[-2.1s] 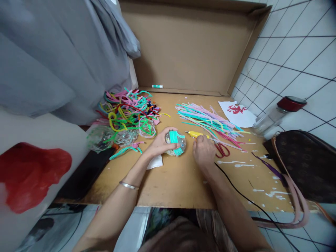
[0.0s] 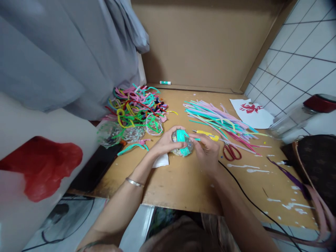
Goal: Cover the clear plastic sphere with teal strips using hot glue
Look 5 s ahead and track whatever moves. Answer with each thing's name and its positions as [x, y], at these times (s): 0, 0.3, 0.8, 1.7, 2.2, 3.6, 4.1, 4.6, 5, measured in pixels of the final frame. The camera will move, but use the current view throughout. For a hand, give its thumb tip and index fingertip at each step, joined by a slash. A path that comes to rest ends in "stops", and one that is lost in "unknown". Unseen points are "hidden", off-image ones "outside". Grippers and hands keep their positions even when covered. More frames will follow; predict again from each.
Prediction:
short teal pipe cleaner strip: [194, 139] [194, 140] [192, 141] [186, 143] [185, 143] [184, 145] stops
left hand: [187, 145]/[185, 131] [187, 145]/[185, 131] [186, 144]/[184, 131] [184, 134]/[183, 131] stops
right hand: [193, 139]/[188, 138] [192, 140]/[186, 139] [190, 141]/[185, 140] [188, 143]/[181, 142] [199, 136]/[196, 146] [191, 140]/[192, 144] [194, 140]/[192, 135] [194, 140]/[192, 136] [193, 146]/[188, 136]

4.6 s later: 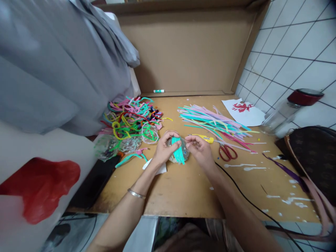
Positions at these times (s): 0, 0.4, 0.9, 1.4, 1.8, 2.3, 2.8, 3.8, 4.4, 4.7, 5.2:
clear plastic sphere with teal strips: [178, 150] [178, 150] [180, 148] [181, 147] [179, 146] [178, 145] [178, 143] [180, 146] stops
short teal pipe cleaner strip: [181, 152] [181, 151] [185, 148] [185, 145] [183, 144] hidden hidden hidden hidden hidden hidden
left hand: [180, 142]/[178, 138] [179, 140]/[179, 141] [186, 161]/[182, 140] [187, 161]/[181, 138] [185, 154]/[181, 136] [183, 148]/[176, 134] [184, 149]/[176, 134] [184, 152]/[178, 137] [185, 152]/[179, 137] stops
right hand: [187, 145]/[185, 140] [187, 150]/[183, 141] [186, 151]/[185, 140] [186, 149]/[187, 140] [186, 147]/[187, 140] [190, 147]/[189, 147] [188, 149]/[189, 152] [195, 145]/[190, 141] [227, 153]/[226, 150] [227, 149]/[226, 147] [202, 145]/[211, 144]

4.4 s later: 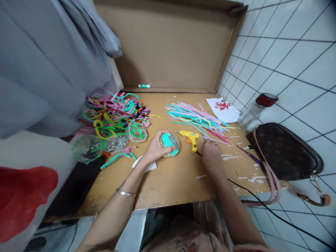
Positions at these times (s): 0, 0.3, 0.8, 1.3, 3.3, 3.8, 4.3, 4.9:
clear plastic sphere with teal strips: [170, 144] [170, 144] [170, 144] [171, 144] [168, 143] [167, 142] [167, 143] [181, 139]
yellow hot glue gun: [190, 137] [190, 137] [190, 135] [204, 138] hidden [191, 132] [191, 122] [208, 123]
red-handled scissors: [207, 142] [207, 141] [211, 141] hidden hidden [192, 139] [186, 129] [188, 127]
left hand: [173, 147]/[168, 134] [174, 147]/[169, 134] [175, 148]/[169, 134] [175, 148]/[169, 134] [171, 146]/[166, 133] [170, 145]/[165, 133] [171, 145]/[166, 133] [186, 142]/[181, 129]
right hand: [210, 146]/[209, 144] [210, 143]/[209, 141] [188, 140]/[196, 139] [204, 142]/[211, 141] unknown

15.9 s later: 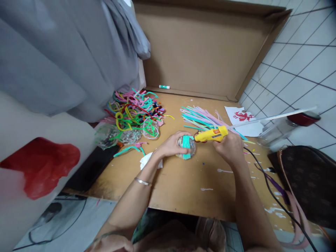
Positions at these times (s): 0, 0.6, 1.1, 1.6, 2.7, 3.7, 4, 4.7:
yellow hot glue gun: [213, 134] [212, 137] [212, 137] [212, 136] [214, 139] [214, 149] stops
right hand: [215, 140]/[217, 138] [214, 142]/[216, 141] [214, 142]/[215, 141] [213, 143]/[215, 142] [211, 143]/[216, 148] [194, 140]/[194, 137] [196, 139]/[193, 137] [194, 140]/[190, 140]

